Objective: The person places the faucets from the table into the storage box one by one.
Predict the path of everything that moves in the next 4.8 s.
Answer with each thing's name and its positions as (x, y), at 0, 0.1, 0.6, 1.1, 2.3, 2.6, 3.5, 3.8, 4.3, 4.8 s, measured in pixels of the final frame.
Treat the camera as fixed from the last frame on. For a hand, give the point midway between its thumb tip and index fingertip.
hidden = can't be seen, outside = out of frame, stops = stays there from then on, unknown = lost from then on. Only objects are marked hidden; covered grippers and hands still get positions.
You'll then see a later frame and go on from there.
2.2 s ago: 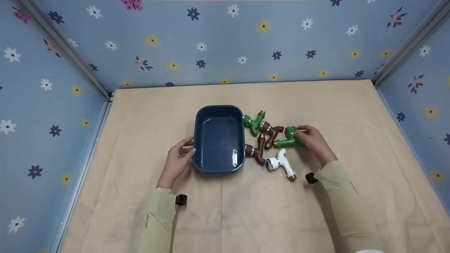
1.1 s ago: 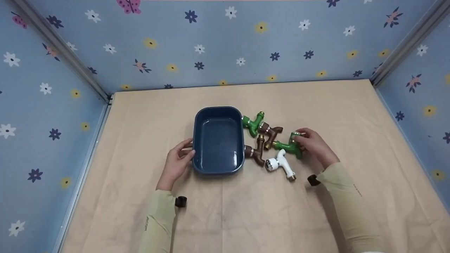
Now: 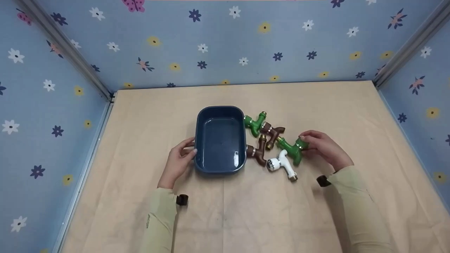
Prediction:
green faucet: (294, 149) (294, 149) (293, 143) (288, 142) (265, 138) (259, 137) (244, 129) (238, 129) (233, 129) (224, 131)
right hand: (295, 134) (295, 134) (296, 130) (291, 129) (269, 126) (264, 124) (248, 119) (241, 119) (235, 118) (226, 120)

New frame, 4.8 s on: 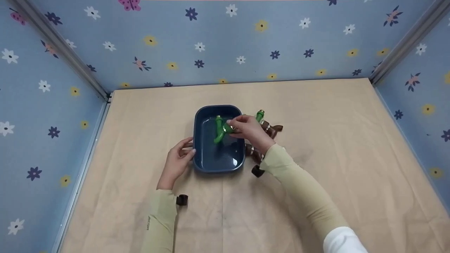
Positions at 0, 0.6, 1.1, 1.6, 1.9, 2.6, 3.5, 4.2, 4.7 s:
green faucet: (222, 130) (215, 133) (212, 135) stops
right hand: (224, 119) (214, 122) (211, 125) (211, 126) (213, 126) (213, 125) (219, 121) (229, 118) (239, 120)

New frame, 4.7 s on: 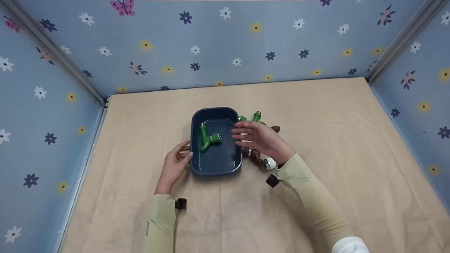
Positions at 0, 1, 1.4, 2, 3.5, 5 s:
right hand: (235, 122) (261, 126) (268, 132) (280, 143) (280, 156) unknown

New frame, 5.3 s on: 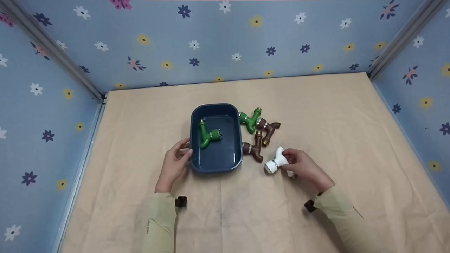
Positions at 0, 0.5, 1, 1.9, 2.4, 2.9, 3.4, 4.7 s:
white faucet: (278, 161) (278, 162) (278, 164) (280, 163) (280, 161) (281, 158) (279, 154) (254, 145)
right hand: (277, 158) (275, 156) (273, 157) (275, 156) (276, 153) (277, 151) (275, 145) (252, 136)

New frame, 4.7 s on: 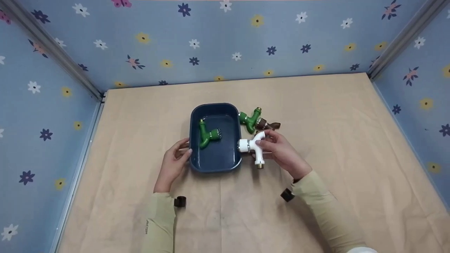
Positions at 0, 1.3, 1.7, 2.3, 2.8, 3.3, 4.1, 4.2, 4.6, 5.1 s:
white faucet: (254, 145) (225, 142) (221, 140) (215, 143) (212, 148) (211, 150) (211, 153) (210, 153) (214, 151) (214, 151)
right hand: (252, 137) (224, 134) (220, 132) (213, 135) (209, 140) (208, 141) (208, 140) (208, 139) (212, 134) (215, 132)

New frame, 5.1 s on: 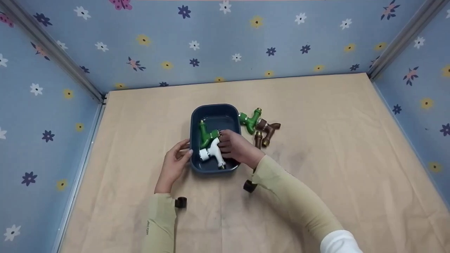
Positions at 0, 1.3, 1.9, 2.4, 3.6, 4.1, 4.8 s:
right hand: (215, 132) (226, 140) (243, 139) (258, 138) (281, 137) (287, 133) (287, 124)

